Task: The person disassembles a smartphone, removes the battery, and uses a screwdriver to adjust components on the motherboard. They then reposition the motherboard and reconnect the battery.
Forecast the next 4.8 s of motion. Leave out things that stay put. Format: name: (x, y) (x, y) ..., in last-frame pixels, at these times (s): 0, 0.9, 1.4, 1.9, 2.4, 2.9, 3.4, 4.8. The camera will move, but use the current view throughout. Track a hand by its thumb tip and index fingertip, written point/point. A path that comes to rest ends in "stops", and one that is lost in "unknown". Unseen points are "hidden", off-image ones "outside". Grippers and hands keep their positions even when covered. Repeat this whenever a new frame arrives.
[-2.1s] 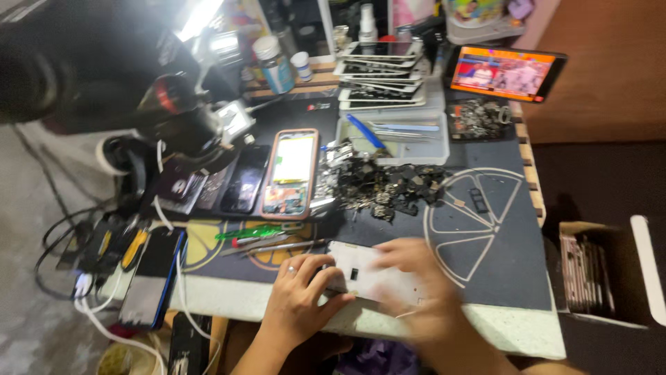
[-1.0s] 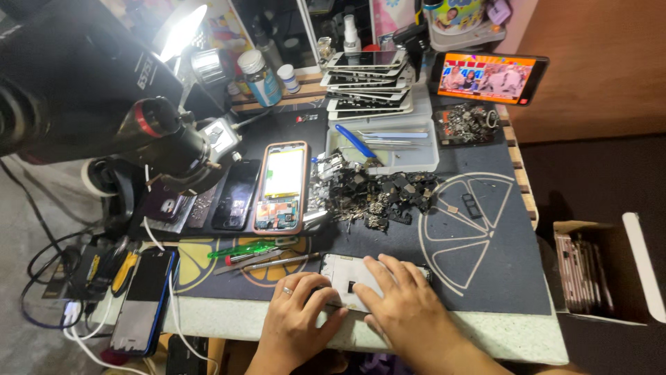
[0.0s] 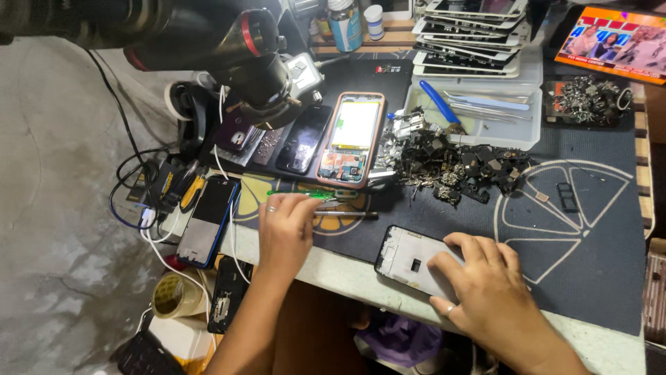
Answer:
smartphone display frame with silver plate: (442, 268) (427, 268) (420, 265) stops
silver screwdriver with red cap: (321, 203) (311, 208) (314, 202) (319, 208) (379, 242) (390, 240) (387, 252) (390, 248)
left hand: (310, 214)/(318, 201) (294, 209)/(299, 202) (293, 208)/(308, 195) (280, 215)/(300, 200) (369, 245)/(371, 233) (381, 243)/(380, 239) (356, 144)/(374, 122) (373, 107)/(366, 106)
right hand: (435, 300)/(433, 259) (429, 305)/(422, 252) (354, 232)/(351, 207) (347, 217)/(352, 199) (416, 248)/(411, 231) (420, 252)/(416, 230) (426, 258)/(413, 243) (426, 261)/(414, 241)

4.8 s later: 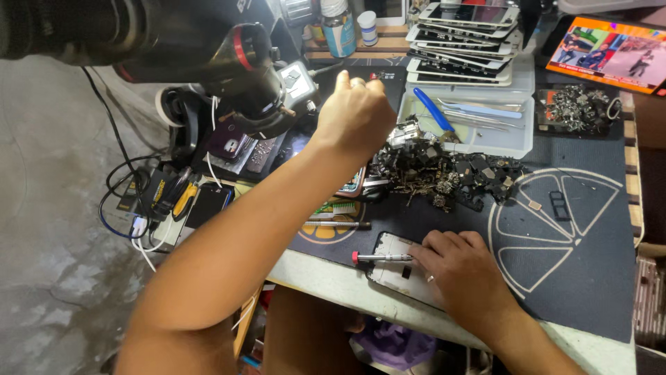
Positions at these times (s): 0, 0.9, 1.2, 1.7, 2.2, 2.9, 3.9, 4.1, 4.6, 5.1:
smartphone display frame with silver plate: (429, 274) (429, 274) (429, 274) (429, 274) (424, 273) (399, 264) (421, 269) (414, 267) (419, 271) (426, 279)
silver screwdriver with red cap: (388, 257) (430, 191) (430, 192) (501, 161) (512, 161) (577, 175) (507, 208) (527, 193) (468, 225) (478, 212)
white phone battery with yellow edges: hidden (392, 238) (395, 238) (320, 252) (329, 246) stops
left hand: (372, 116)/(365, 115) (376, 255)/(373, 242) (377, 256)/(374, 242) (304, 240)/(311, 226) (391, 277)/(387, 245) (376, 281)/(376, 281) (398, 296)/(397, 263) (391, 296)/(394, 263) (396, 297)/(400, 269) (331, 180)/(342, 163)
right hand: (425, 270)/(413, 250) (450, 225)/(443, 217) (455, 222)/(446, 214) (509, 201)/(496, 199) (513, 209)/(499, 190) (532, 199)/(527, 218) (495, 232)/(490, 241) (501, 217)/(490, 226) (473, 244)/(465, 241) (467, 229)/(463, 232)

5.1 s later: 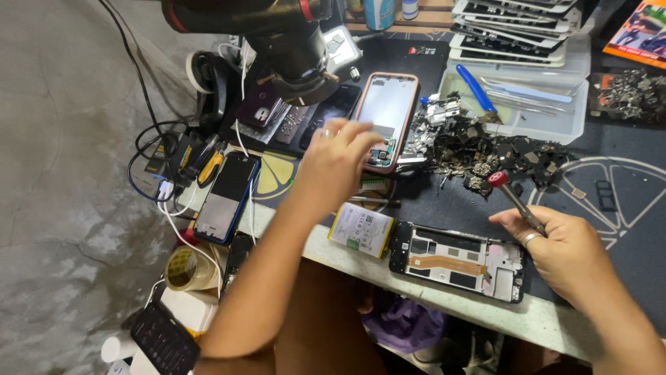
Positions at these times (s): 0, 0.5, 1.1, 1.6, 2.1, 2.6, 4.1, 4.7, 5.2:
silver screwdriver with red cap: (518, 203) (533, 199) (534, 201) (511, 210) (513, 206) (521, 203) (468, 225) (446, 209) (453, 219)
green and copper motherboard: (379, 152) (384, 148) (431, 213) (467, 231) (469, 233) (469, 235) (495, 260) (532, 229) (549, 235)
left hand: (366, 157)/(380, 139) (364, 153)/(386, 134) (422, 223)/(412, 186) (445, 232)/(445, 200) (444, 233)/(446, 201) (444, 236)/(444, 205) (477, 225)/(481, 223) (426, 240)/(438, 219) (433, 239)/(445, 230)
right hand: (505, 220)/(499, 222) (518, 214)/(510, 220) (504, 215)/(484, 219) (487, 229)/(476, 225) (490, 227)/(478, 225) (493, 228)/(479, 218) (487, 248)/(473, 225) (539, 218)/(523, 206) (564, 223)/(545, 209)

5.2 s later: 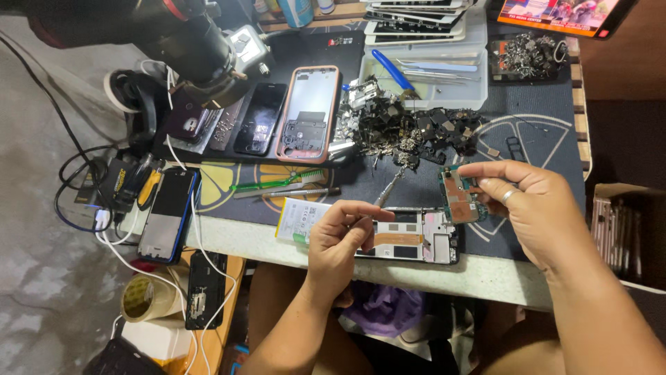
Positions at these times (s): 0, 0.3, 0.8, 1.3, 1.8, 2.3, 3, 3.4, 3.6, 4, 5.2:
silver screwdriver with red cap: (381, 199) (411, 215) (418, 217) (411, 209) (384, 264) (402, 278) (414, 283) (387, 278) (404, 285) (416, 302) (416, 306)
green and copper motherboard: (462, 196) (443, 207) (443, 212) (435, 205) (435, 228) (425, 236) (436, 244) (480, 226) (487, 237) (476, 250) (446, 240)
left hand: (367, 222)/(376, 212) (396, 235)/(405, 211) (400, 237)/(413, 211) (398, 234)/(402, 210) (417, 254)/(380, 255) (429, 271)/(392, 261) (434, 273)/(388, 266) (413, 266)/(382, 257) (410, 262)/(419, 245) (411, 270)/(426, 256) (413, 271)/(425, 259)
right hand: (482, 184)/(464, 173) (461, 191)/(450, 188) (455, 192)/(447, 193) (448, 184)/(439, 182) (446, 220)/(437, 209) (436, 231)/(437, 214) (441, 278)/(427, 213) (479, 266)/(494, 181) (492, 274)/(503, 189) (480, 285)/(483, 212) (449, 275)/(454, 208)

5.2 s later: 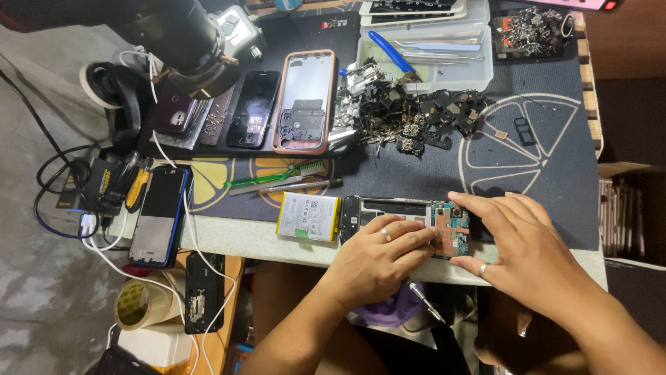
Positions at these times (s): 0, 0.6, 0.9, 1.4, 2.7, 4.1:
silver screwdriver with red cap: (423, 299) (425, 298) (425, 298) (429, 295) (422, 304) (406, 311)
left hand: (417, 263)/(430, 249) (417, 265)/(434, 247) (417, 265)/(436, 244) (417, 261)/(434, 243) (420, 262)/(433, 243) (420, 267)/(446, 248)
right hand: (455, 265)/(458, 195) (454, 269)/(453, 193) (453, 268)/(451, 192) (455, 269)/(452, 191) (469, 230)/(464, 207) (470, 226)/(460, 201)

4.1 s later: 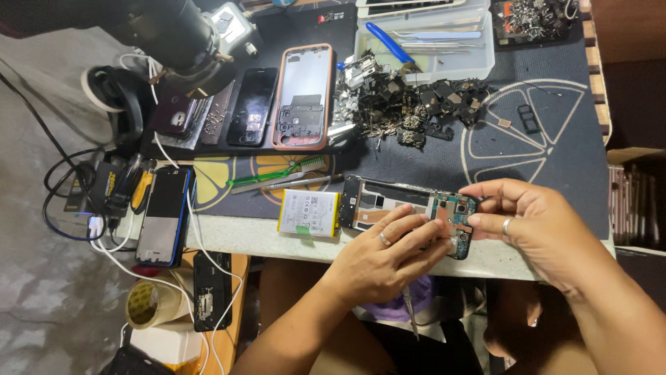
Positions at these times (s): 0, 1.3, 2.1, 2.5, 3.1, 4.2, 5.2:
silver screwdriver with red cap: (409, 307) (407, 299) (406, 298) (413, 299) (422, 289) (434, 284) (416, 283)
green and copper motherboard: (452, 224) (449, 215) (443, 213) stops
left hand: (422, 262)/(448, 242) (413, 253)/(437, 226) (424, 243)/(416, 224) (429, 245)/(421, 224) (440, 246)/(426, 225) (451, 249)/(429, 221) (436, 245)/(417, 221)
right hand: (473, 218)/(462, 193) (469, 200)/(456, 183) (472, 208)/(452, 179) (470, 211)/(453, 177) (465, 212)/(448, 179) (460, 213)/(447, 183) (471, 193)/(453, 178)

